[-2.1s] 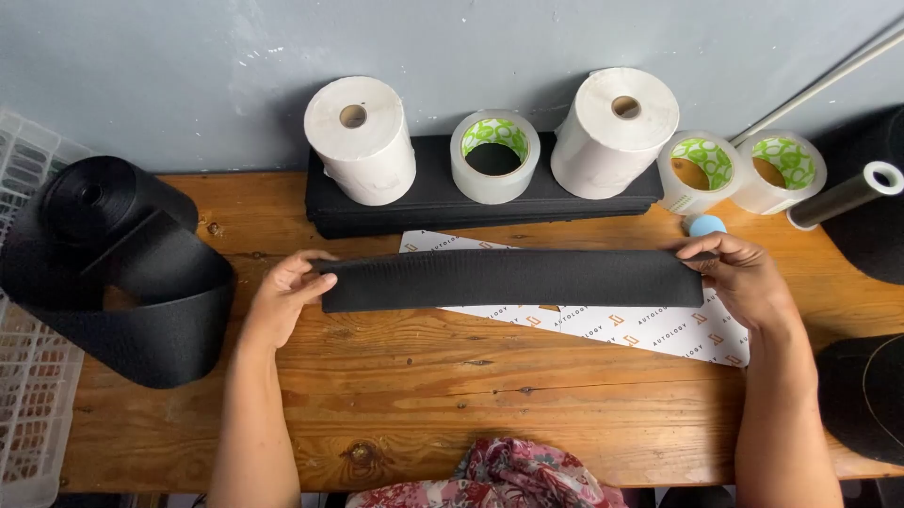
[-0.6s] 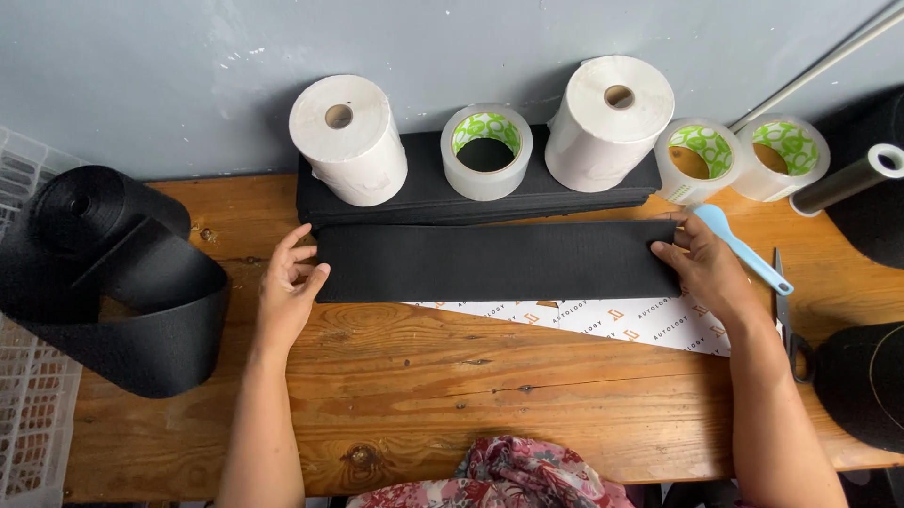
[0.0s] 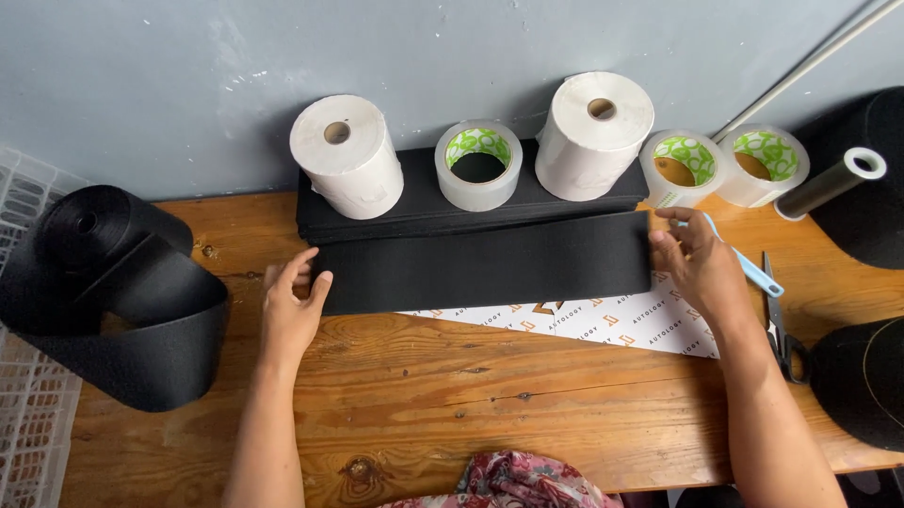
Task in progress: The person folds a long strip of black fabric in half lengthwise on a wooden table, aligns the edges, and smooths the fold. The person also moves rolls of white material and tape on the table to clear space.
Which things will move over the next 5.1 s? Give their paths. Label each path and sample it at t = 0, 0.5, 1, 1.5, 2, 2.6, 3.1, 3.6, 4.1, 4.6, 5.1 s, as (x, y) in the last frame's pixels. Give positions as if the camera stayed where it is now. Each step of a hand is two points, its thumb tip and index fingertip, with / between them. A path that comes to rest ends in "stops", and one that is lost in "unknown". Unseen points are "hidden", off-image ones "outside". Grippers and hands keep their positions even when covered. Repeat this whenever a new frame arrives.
black fabric strip: (483, 264) (466, 268) (467, 270) (471, 278) (476, 268) (473, 252) (458, 258) (465, 259) (479, 266) (480, 276) (486, 274)
left hand: (325, 277)/(316, 250) (353, 292)/(330, 249) (363, 317)/(330, 245) (336, 309)/(286, 236) (318, 279)/(306, 272) (314, 260)/(308, 240) (296, 269)/(296, 260) (304, 272)/(295, 264) (304, 264)/(304, 237) (340, 295)/(318, 244) (316, 275)/(311, 264)
right hand: (655, 234)/(661, 218) (605, 260)/(626, 223) (588, 283)/(617, 209) (628, 244)/(627, 235) (648, 241)/(651, 233) (648, 243)/(653, 241) (643, 232)/(627, 233) (636, 240)/(636, 238) (649, 229)/(649, 209) (625, 256)/(656, 204) (652, 237)/(662, 231)

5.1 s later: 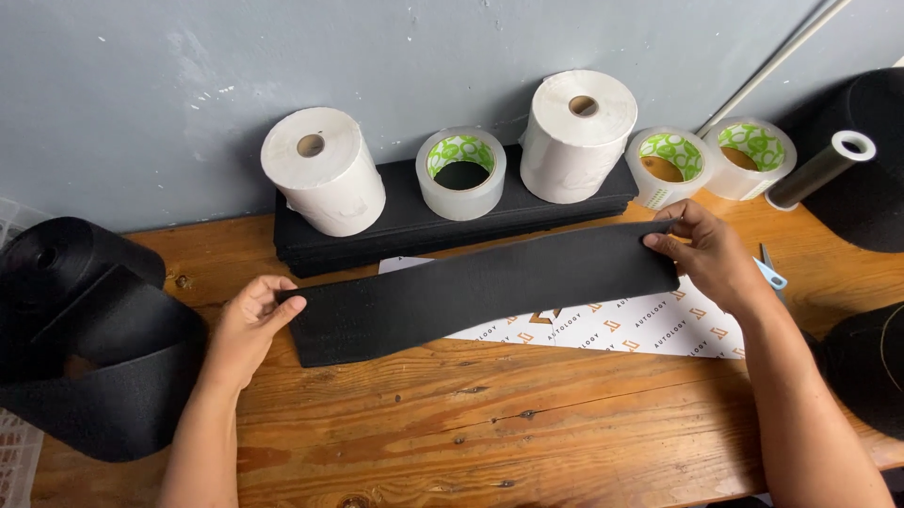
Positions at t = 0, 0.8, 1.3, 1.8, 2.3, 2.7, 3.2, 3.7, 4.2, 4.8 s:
black fabric strip: (480, 288) (472, 287) (476, 294) (469, 295) (476, 272) (506, 253) (480, 236) (493, 256) (482, 348) (474, 350)
left hand: (300, 300)/(295, 289) (295, 304)/(285, 295) (288, 295)/(269, 254) (322, 330)/(277, 257) (446, 353)/(419, 237) (382, 338)/(396, 245) (256, 274)/(272, 250) (374, 313)/(383, 275) (392, 224)/(355, 156) (319, 138)/(311, 141)
right hand: (649, 237)/(659, 231) (652, 250)/(645, 243) (651, 235)/(659, 207) (614, 283)/(638, 214) (632, 232)/(632, 215) (673, 190)/(667, 175) (657, 206)/(654, 192) (652, 209)/(645, 195) (629, 251)/(619, 243) (611, 256)/(604, 256)

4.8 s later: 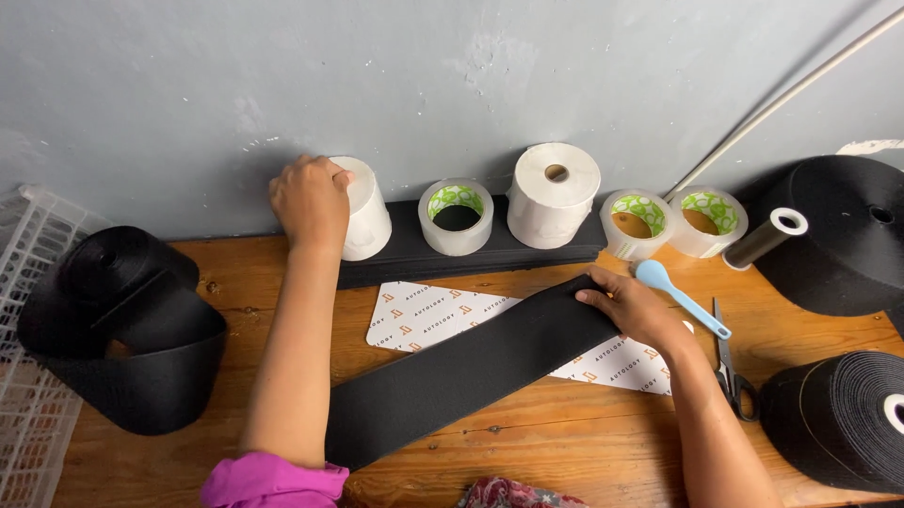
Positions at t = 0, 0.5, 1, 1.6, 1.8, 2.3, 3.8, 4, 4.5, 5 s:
black fabric strip: (459, 370) (454, 377) (458, 347) (432, 334) (431, 331) (419, 326) (414, 326) (415, 323) (408, 326) (409, 308)
clear tape roll with green core: (455, 216) (455, 216) (455, 216) (455, 216) (455, 216) (455, 216) (480, 362) (499, 398) (488, 407) (488, 407)
left hand: (344, 178)/(337, 180) (266, 220)/(258, 224) (438, 247)/(432, 207) (525, 369)/(525, 304) (520, 358)/(519, 302) (506, 338)/(505, 311) (496, 332)/(500, 304) (499, 331)/(500, 304) (499, 329)/(502, 299) (473, 325)/(477, 294)
right hand: (582, 298)/(578, 297) (585, 297)/(577, 295) (578, 288)/(581, 287) (568, 284)/(574, 276) (566, 279)/(572, 274) (565, 247)/(593, 205) (511, 389)/(500, 372) (536, 427)/(522, 419) (559, 285)/(561, 249) (524, 228)/(551, 171)

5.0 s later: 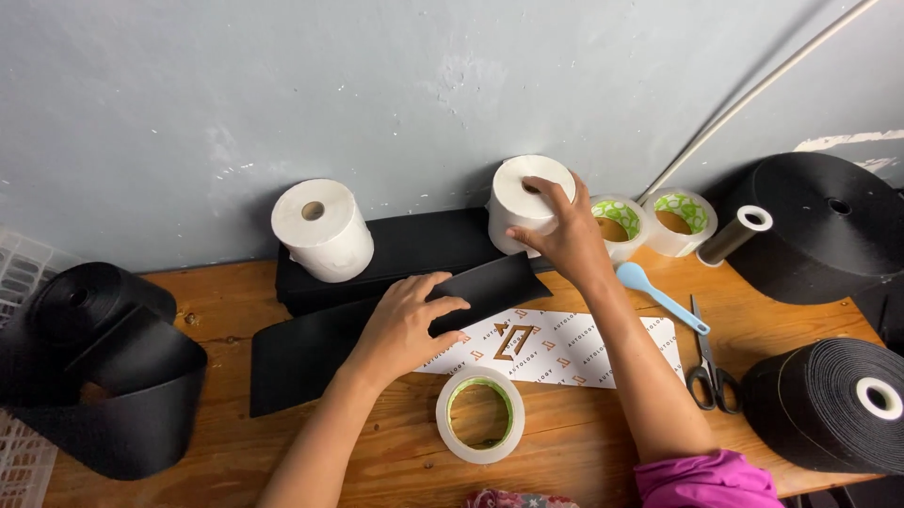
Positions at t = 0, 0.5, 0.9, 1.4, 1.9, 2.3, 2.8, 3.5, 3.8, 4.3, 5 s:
black fabric strip: (395, 322) (412, 294) (447, 258) (436, 240) (432, 225) (434, 228) (433, 227) (433, 220) (430, 221) (413, 220) (321, 247)
white label roll: (322, 230) (322, 230) (322, 230) (322, 230) (322, 230) (322, 230) (322, 230) (322, 230) (322, 230) (322, 230) (317, 255)
white label roll: (531, 203) (568, 178) (657, 145) (626, 157) (608, 164) (594, 172) (571, 183) (560, 196) (556, 200) (552, 202) (529, 205)
left hand: (460, 334)/(462, 304) (461, 305)/(472, 288) (505, 258)/(519, 242) (503, 253)/(541, 237) (511, 249)/(544, 232) (525, 255)/(546, 232) (525, 255)/(523, 235) (530, 258)/(509, 196) (529, 260)/(509, 191) (427, 243)/(441, 230) (346, 232)/(306, 203)
right hand: (504, 236)/(526, 179) (556, 195)/(594, 160) (641, 166)/(702, 131) (608, 182)/(660, 143) (589, 187)/(637, 147) (570, 192)/(613, 151) (544, 201)/(580, 161) (532, 216)/(563, 176) (528, 228)/(559, 187) (529, 227)/(562, 185) (488, 364)/(474, 313)

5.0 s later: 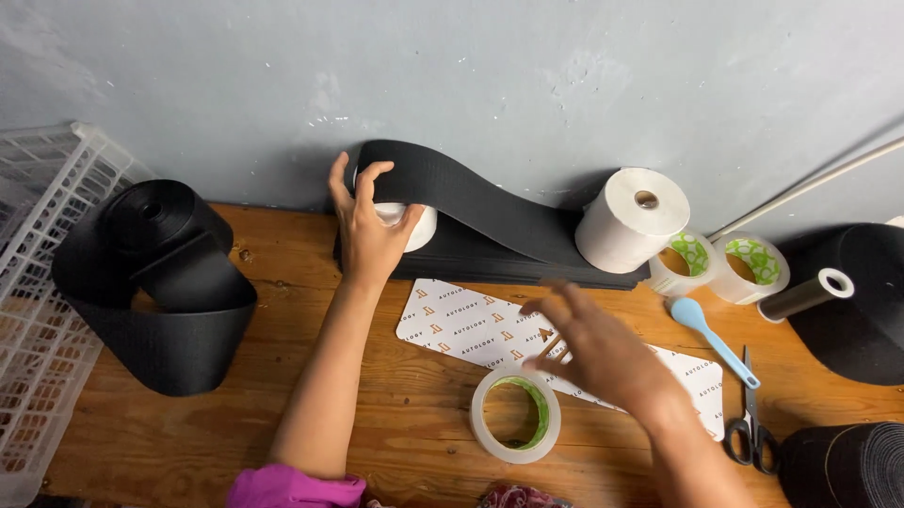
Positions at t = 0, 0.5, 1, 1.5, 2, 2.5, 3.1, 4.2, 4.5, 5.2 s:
white label roll: (404, 220) (400, 223) (398, 224) (395, 222) (384, 205) (379, 190) (280, 155) (402, 191) (396, 192) (405, 196)
clear tape roll with green core: (514, 413) (501, 420) (500, 419) (558, 241) (510, 217) (507, 220) (510, 219) (511, 217) (512, 218) (519, 224)
left hand: (418, 205)/(390, 167) (425, 216)/(374, 162) (428, 209)/(373, 170) (419, 212)/(368, 172) (422, 213)/(368, 168) (414, 209)/(346, 155) (328, 150)/(191, 131) (436, 210)/(367, 161) (427, 212)/(363, 164) (466, 345)/(469, 296)
right hand: (534, 367)/(531, 313) (478, 472)/(463, 384) (498, 485)/(464, 393) (547, 284)/(555, 201) (497, 235)/(495, 197) (483, 245)/(478, 211) (479, 244)/(475, 210) (480, 243)/(476, 209) (482, 243)/(478, 210) (542, 373)/(537, 334)

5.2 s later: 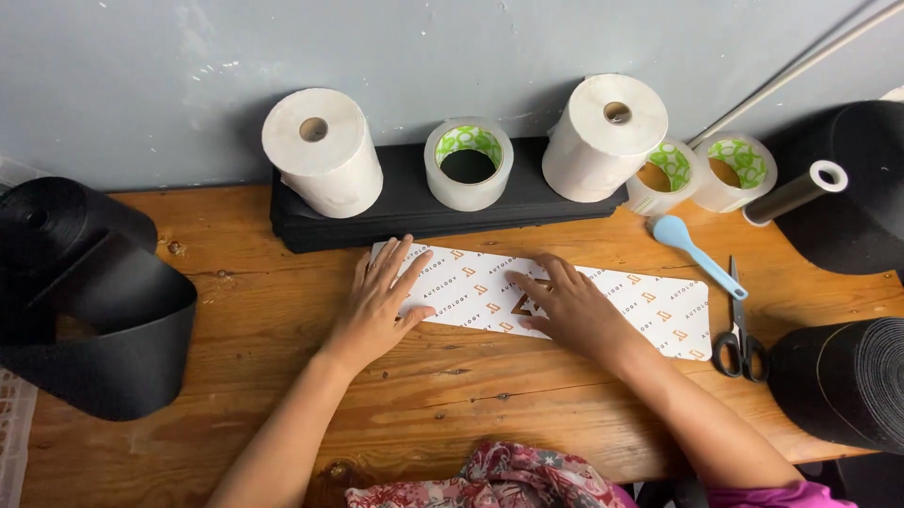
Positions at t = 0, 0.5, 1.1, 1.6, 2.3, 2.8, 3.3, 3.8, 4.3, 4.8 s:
white printed card template: (534, 296) (509, 296) (504, 301) (484, 312) (499, 310) stops
loosely wound black fabric roll: (71, 268) (71, 268) (71, 268) (71, 268) (73, 269) (58, 247) (84, 239) (79, 233) (89, 236) (75, 249)
left hand: (435, 307)/(429, 253) (413, 329)/(397, 272) (392, 328)/(384, 272) (392, 298)/(389, 266) (208, 300)/(194, 262) (303, 296)/(332, 307) (348, 278)/(372, 274) (174, 229)/(113, 182) (168, 219)/(142, 193) (131, 243)/(63, 198)
right hand: (521, 319)/(512, 280) (498, 318)/(483, 283) (486, 319)/(478, 275) (495, 324)/(480, 280) (491, 317)/(475, 272) (482, 321)/(472, 275) (497, 302)/(499, 299) (542, 255)/(543, 255) stops

